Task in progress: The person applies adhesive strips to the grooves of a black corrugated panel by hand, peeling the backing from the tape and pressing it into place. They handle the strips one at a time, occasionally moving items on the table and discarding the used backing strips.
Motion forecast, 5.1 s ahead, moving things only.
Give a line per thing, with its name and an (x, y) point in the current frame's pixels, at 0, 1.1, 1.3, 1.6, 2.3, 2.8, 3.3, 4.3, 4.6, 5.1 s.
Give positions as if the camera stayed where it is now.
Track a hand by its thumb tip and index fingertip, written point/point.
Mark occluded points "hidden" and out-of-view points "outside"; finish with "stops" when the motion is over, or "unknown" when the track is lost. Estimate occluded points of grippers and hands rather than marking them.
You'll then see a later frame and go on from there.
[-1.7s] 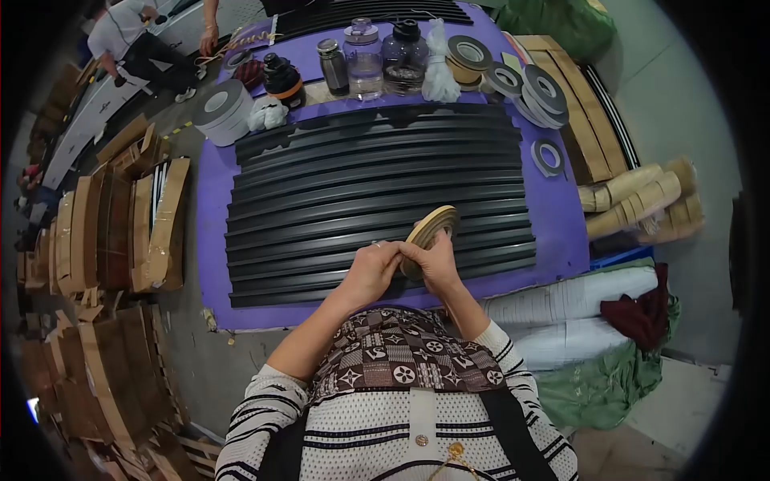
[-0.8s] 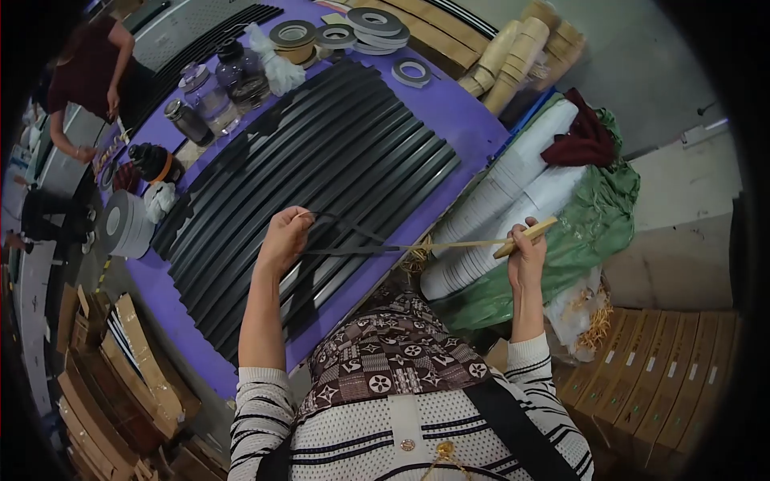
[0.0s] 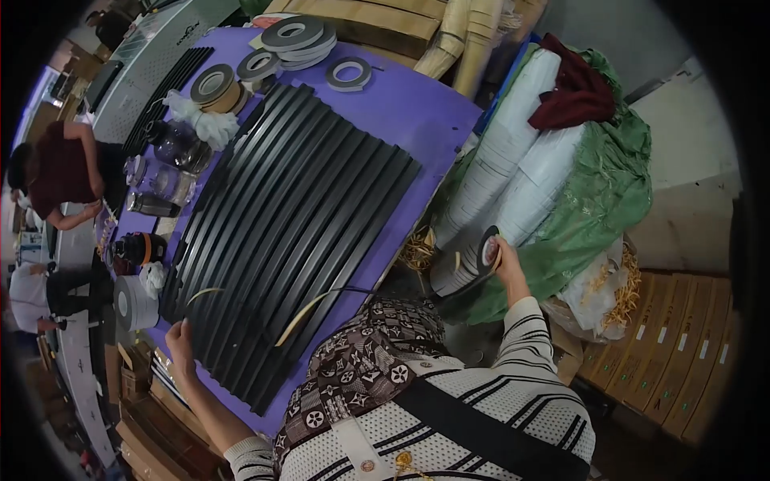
black adhesive strip with yellow backing: (310, 305) (341, 305) (327, 307) (319, 315) (313, 324) (312, 290) (350, 197) (245, 250) (249, 259) (254, 241)
left hand: (186, 320)/(191, 330) (329, 312)/(333, 323) (322, 314)/(332, 323) (310, 319)/(316, 315) (302, 322)/(306, 327) (287, 318)/(292, 318) (223, 285)/(228, 289) (243, 262)/(240, 262) stops
right hand: (497, 235)/(490, 240) (354, 307)/(357, 302) (334, 310)/(333, 306) (324, 313)/(324, 310) (316, 329)/(317, 322) (347, 250)/(342, 245) (538, 77)/(535, 77) (251, 238)/(244, 238) (253, 253)/(258, 250) (264, 226)/(261, 224)

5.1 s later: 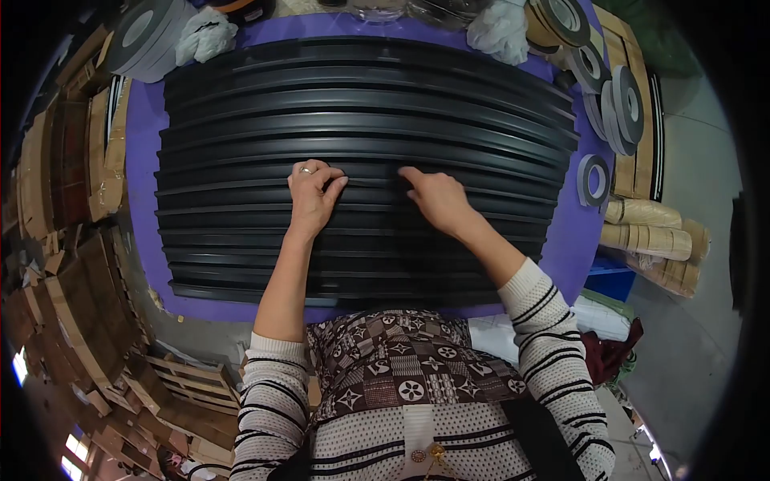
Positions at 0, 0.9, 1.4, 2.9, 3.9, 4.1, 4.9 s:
black adhesive strip with yellow backing: (379, 179) (566, 266) (562, 250) (572, 236) (599, 277) (590, 288) (159, 173)
right hand: (410, 188)/(409, 179) (551, 208)/(554, 204) (554, 208)/(557, 207) (583, 205)/(584, 196) (694, 332)/(695, 334) unknown

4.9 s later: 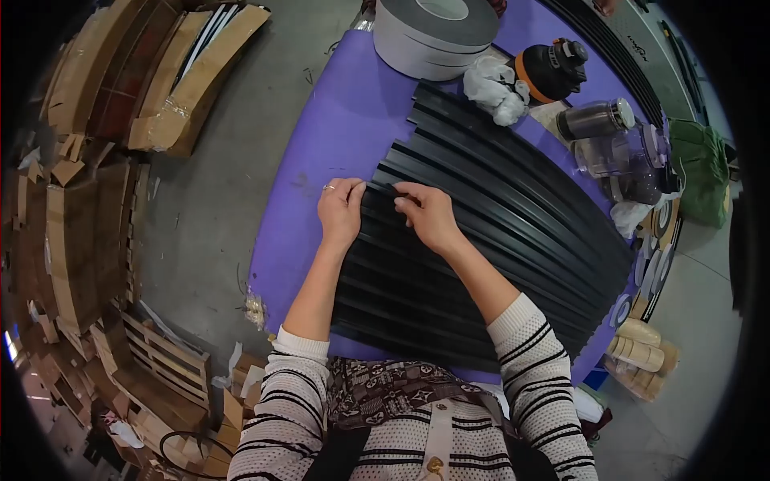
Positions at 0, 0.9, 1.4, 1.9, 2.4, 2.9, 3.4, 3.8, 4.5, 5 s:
black adhesive strip with yellow backing: (380, 189) (415, 199) (540, 335) (549, 340) (553, 346) (552, 339) (536, 331) (535, 332) (576, 350) (585, 297)
left hand: (360, 185)/(359, 184) (366, 184)/(360, 185) (358, 181)/(353, 180) (357, 181)/(351, 179) (357, 181)/(354, 180) (358, 182)/(353, 181) (358, 182)/(354, 181) (355, 180)/(352, 180) (354, 178)/(351, 178) (535, 299)/(528, 298)
right hand: (398, 201)/(396, 188) (445, 218)/(441, 205) (551, 285)/(552, 278) (564, 287)/(556, 278) (563, 289)/(558, 281) (561, 296)/(559, 296) (546, 277)/(546, 277) (545, 274)/(545, 275) (588, 313)/(590, 310) (512, 371)/(514, 360)

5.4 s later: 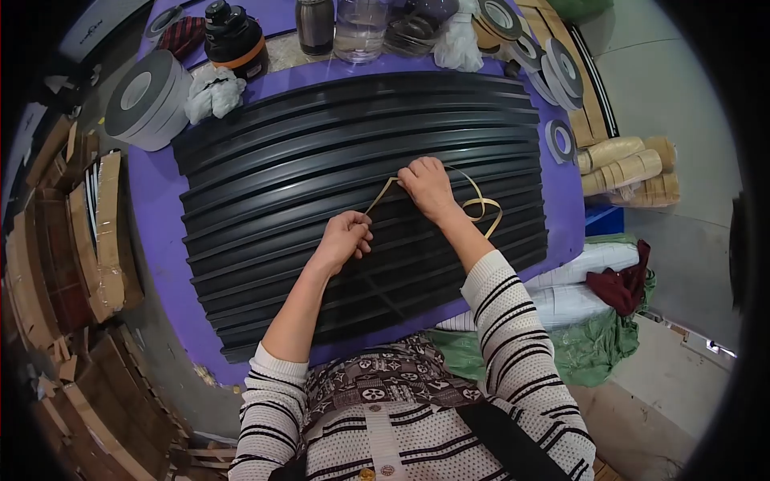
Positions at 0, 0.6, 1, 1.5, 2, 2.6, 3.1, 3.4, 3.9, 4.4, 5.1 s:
black adhesive strip with yellow backing: (469, 186) (597, 178) (604, 175) (561, 212) (557, 221) (552, 229) (555, 225) (555, 205) (555, 166) (567, 150) (551, 144)
left hand: (366, 226)/(370, 223) (559, 216)/(539, 184) (587, 204)/(579, 191) (468, 184)/(467, 176) (350, 185)/(348, 181) (417, 157)/(414, 153) (536, 154)/(534, 153) (538, 154)/(535, 156) (449, 120)/(445, 106) (401, 121)/(388, 100) (485, 158)/(483, 154)
right hand: (402, 185)/(401, 171) (655, 187)/(652, 187) (642, 186)/(649, 173) (556, 167)/(552, 166) (539, 157)/(539, 158) (539, 156)/(540, 155) (540, 156)/(540, 155) (547, 157)/(547, 156) (546, 146)/(545, 143) (518, 134)/(516, 129) (512, 113)/(507, 106)

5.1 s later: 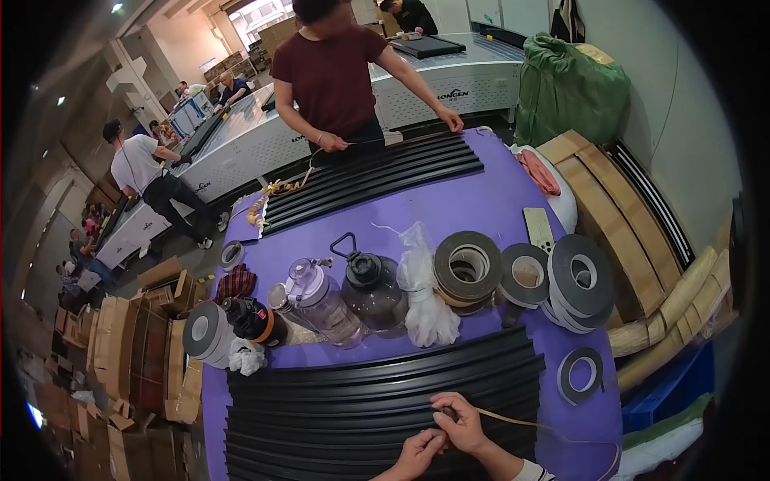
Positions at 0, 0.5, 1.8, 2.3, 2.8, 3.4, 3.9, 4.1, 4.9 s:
black adhesive strip with yellow backing: (517, 421) (524, 422) (396, 434) (345, 427) (338, 423) (344, 420) (366, 418) (382, 422) (328, 388)
left hand: (435, 442)/(440, 434) (446, 441)/(449, 439) (269, 390)/(274, 396) (259, 392)/(264, 394) (273, 391)/(277, 396) (319, 399)/(326, 398) (324, 397)/(331, 397) (354, 405)/(363, 406) (355, 407)/(356, 401)
right hand: (435, 417)/(434, 408) (439, 419)/(436, 411) (555, 440)/(561, 427) (542, 396)/(548, 383) (513, 393)/(518, 380) (387, 434)/(384, 420) (422, 445)/(417, 439) (396, 442)/(393, 420) (290, 393)/(276, 349)

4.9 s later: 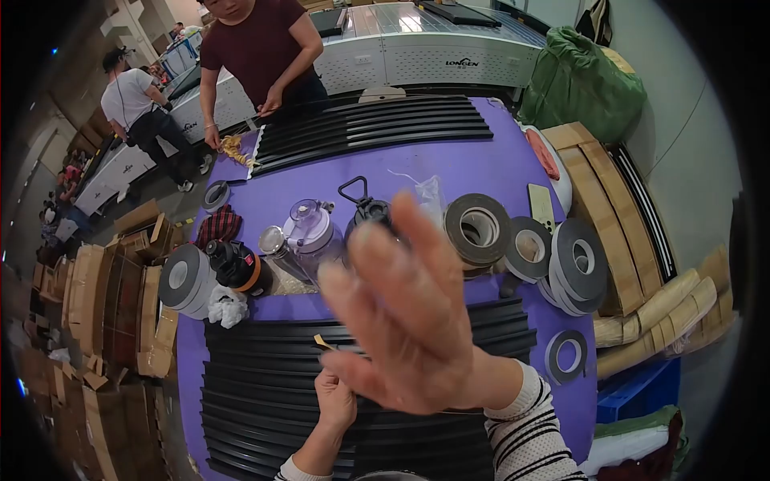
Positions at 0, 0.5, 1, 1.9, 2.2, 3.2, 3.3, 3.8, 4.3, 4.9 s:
black adhesive strip with yellow backing: (327, 348) (344, 383) (333, 392) (486, 421) (484, 383) (203, 375) (203, 375) (205, 374) (208, 376) (311, 428)
left hand: (356, 370)/(357, 363) (301, 362)/(306, 363) (364, 405)/(370, 404) (283, 378)/(282, 371) (398, 401)/(401, 410) (202, 377)/(203, 375) stops
right hand: (330, 364)/(331, 307) (389, 387)/(379, 377) (344, 401)/(336, 390) (714, 367)/(714, 362) unknown

